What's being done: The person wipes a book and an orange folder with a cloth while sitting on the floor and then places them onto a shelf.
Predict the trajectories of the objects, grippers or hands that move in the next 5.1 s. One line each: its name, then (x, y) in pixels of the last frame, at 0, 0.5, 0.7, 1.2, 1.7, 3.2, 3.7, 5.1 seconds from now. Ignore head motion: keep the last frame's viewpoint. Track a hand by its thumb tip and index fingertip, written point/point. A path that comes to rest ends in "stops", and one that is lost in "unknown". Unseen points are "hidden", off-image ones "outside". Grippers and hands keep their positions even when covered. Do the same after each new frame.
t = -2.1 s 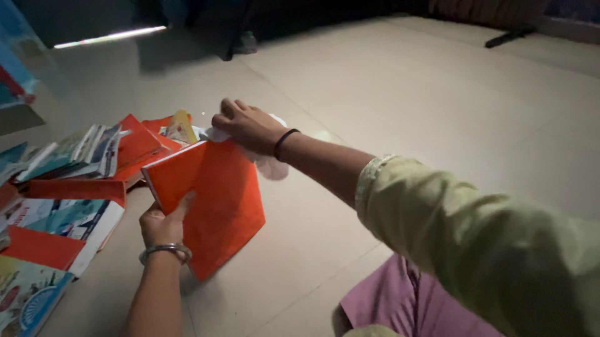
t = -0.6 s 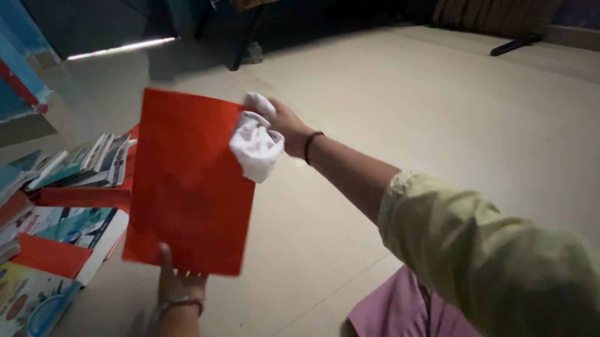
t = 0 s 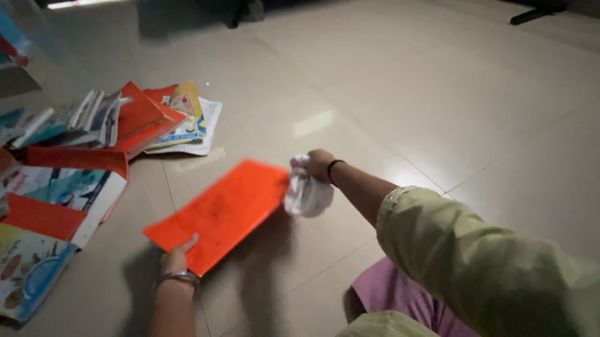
orange notebook with label and bicycle print: (223, 213) (241, 232) (236, 220) (247, 189) (241, 212) (225, 199) (221, 207) (211, 203)
white cloth: (307, 190) (277, 215) (259, 206) (218, 209) (233, 180) (260, 142) (272, 159) (233, 200)
left hand: (195, 233)/(190, 230) (204, 241)/(196, 231) (207, 231)/(202, 218) (211, 226)/(202, 215) (205, 235)/(199, 223) (173, 233)/(175, 219) (150, 233)/(157, 214) (189, 233)/(165, 215)
right hand: (293, 162)/(303, 161) (251, 189)/(267, 180) (240, 196)/(237, 176) (209, 218)/(200, 196) (238, 178)/(221, 161) (271, 136)/(265, 134) (282, 155)/(280, 157) (231, 193)/(220, 185)

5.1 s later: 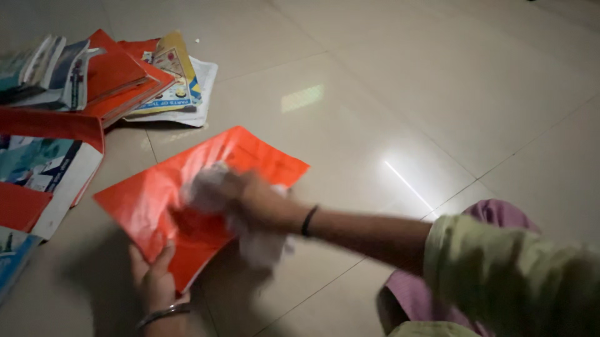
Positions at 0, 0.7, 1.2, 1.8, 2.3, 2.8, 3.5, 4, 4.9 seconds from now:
orange notebook with label and bicycle print: (202, 201) (88, 214) (17, 178) outside hidden hidden hidden hidden hidden
white cloth: (239, 213) (253, 201) (227, 213) stops
left hand: (174, 242)/(141, 218) (71, 275)/(13, 263) (13, 245)/outside unknown
right hand: (228, 191)/(213, 180) (242, 187)/(211, 150) (160, 116)/(151, 152) (81, 15)/outside unknown

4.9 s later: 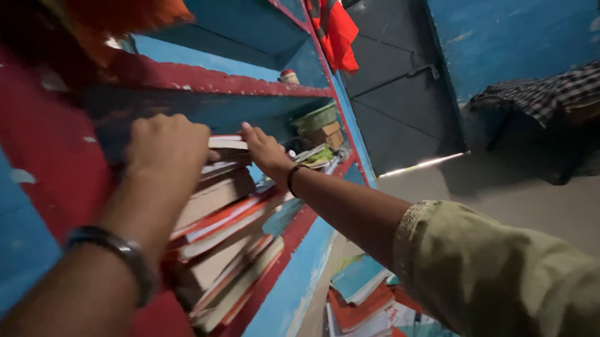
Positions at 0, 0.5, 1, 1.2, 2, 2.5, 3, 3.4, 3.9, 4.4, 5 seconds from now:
plain orange notebook with label: (495, 289) (495, 289) (495, 289) (495, 289) (495, 289) (495, 289) (495, 289) (495, 289) (495, 289) (495, 289) (512, 266)
left hand: (220, 159)/(192, 148) (193, 141)/(166, 148) (182, 150)/(170, 147) (203, 154)/(180, 135) (364, 224)/(364, 179) (462, 276)/(450, 237) (478, 302)/(454, 268) (478, 286)/(453, 263) (486, 290)/(463, 266) (503, 308)/(477, 275) (522, 308)/(487, 277)
right hand: (248, 127)/(245, 138) (236, 136)/(227, 138) (231, 126)/(230, 129) (242, 127)/(238, 131) (385, 203)/(376, 194) (478, 247)/(469, 234) (509, 289)/(504, 266) (487, 276)/(489, 258) (493, 288)/(495, 283) (471, 274)/(485, 270) (461, 257)/(468, 266)

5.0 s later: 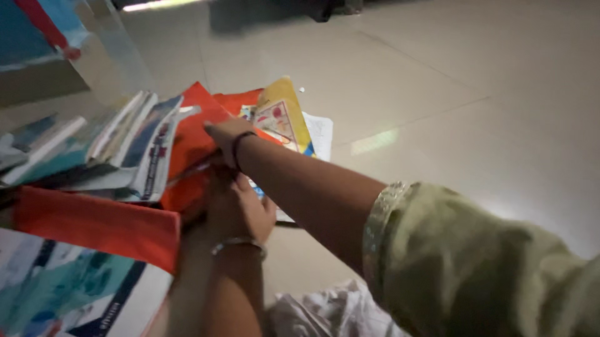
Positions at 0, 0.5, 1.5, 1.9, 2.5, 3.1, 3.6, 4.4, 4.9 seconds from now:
white cloth: (333, 315) (333, 315) (333, 315) (327, 308) (286, 239) outside (338, 311) (274, 283) (328, 287)
plain orange notebook with label: (195, 129) (195, 123) (235, 155) (246, 166) (293, 286) (305, 283) (312, 323) outside outside
left hand: (275, 191)/(235, 159) (273, 199)/(232, 170) (210, 184)/(193, 186) (208, 204)/(192, 190) (230, 305)/(228, 291) (245, 322)/(226, 305) outside/(231, 312) (263, 240)/(280, 237) (221, 310)/(210, 315)
right hand: (211, 132)/(222, 144) (211, 132)/(209, 142) (256, 268)/(281, 242) (271, 316)/(259, 308) (269, 131)/(255, 151) outside/(286, 301) (333, 289)/(312, 258) (278, 306)/(277, 283) (309, 301)/(303, 263)

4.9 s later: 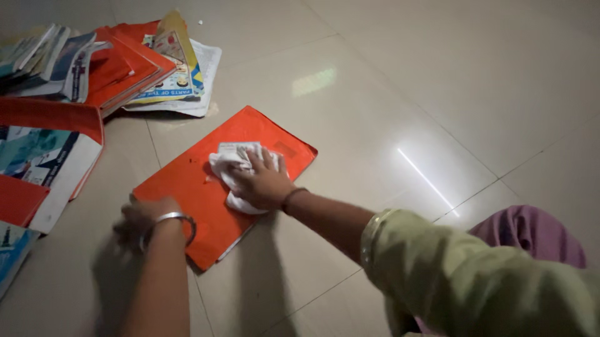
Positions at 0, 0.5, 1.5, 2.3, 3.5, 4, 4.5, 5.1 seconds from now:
white cloth: (244, 176) (248, 175) (205, 206) (196, 205) (238, 137) (271, 147) (280, 168) (183, 190)
plain orange notebook with label: (223, 185) (225, 180) (229, 178) (239, 184) (223, 198) (221, 189) (226, 185) (240, 184)
left hand: (158, 199)/(150, 205) (185, 201)/(179, 201) (174, 208)/(171, 205) (148, 226)/(184, 209) (152, 231)/(153, 241) (150, 226)/(152, 232) (160, 214)/(163, 219) (159, 213)/(174, 213)
right hand: (229, 187)/(225, 161) (238, 195)/(238, 166) (206, 228)/(200, 206) (193, 230)/(183, 206) (218, 144)/(219, 127) (258, 158)/(259, 136) (264, 190)/(268, 168) (175, 220)/(168, 196)

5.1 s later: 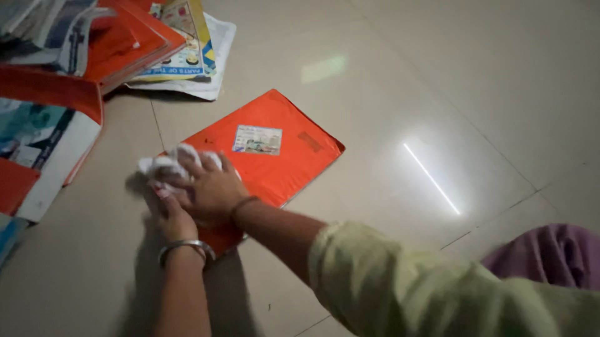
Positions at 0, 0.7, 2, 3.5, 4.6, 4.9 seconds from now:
white cloth: (183, 170) (277, 134) (266, 111) (296, 131) (250, 111) (289, 128)
plain orange notebook with label: (246, 167) (225, 173) (213, 183) (234, 171) (236, 174) (231, 169)
left hand: (157, 193)/(172, 194) (161, 198)/(163, 203) (155, 206)/(151, 216) (173, 194)/(161, 196) (170, 203)/(168, 207) (165, 200)/(159, 203)
right hand: (174, 201)/(166, 175) (257, 146)/(263, 127) (253, 123)/(253, 103) (277, 143)/(279, 124) (230, 121)/(232, 104) (268, 143)/(273, 123)

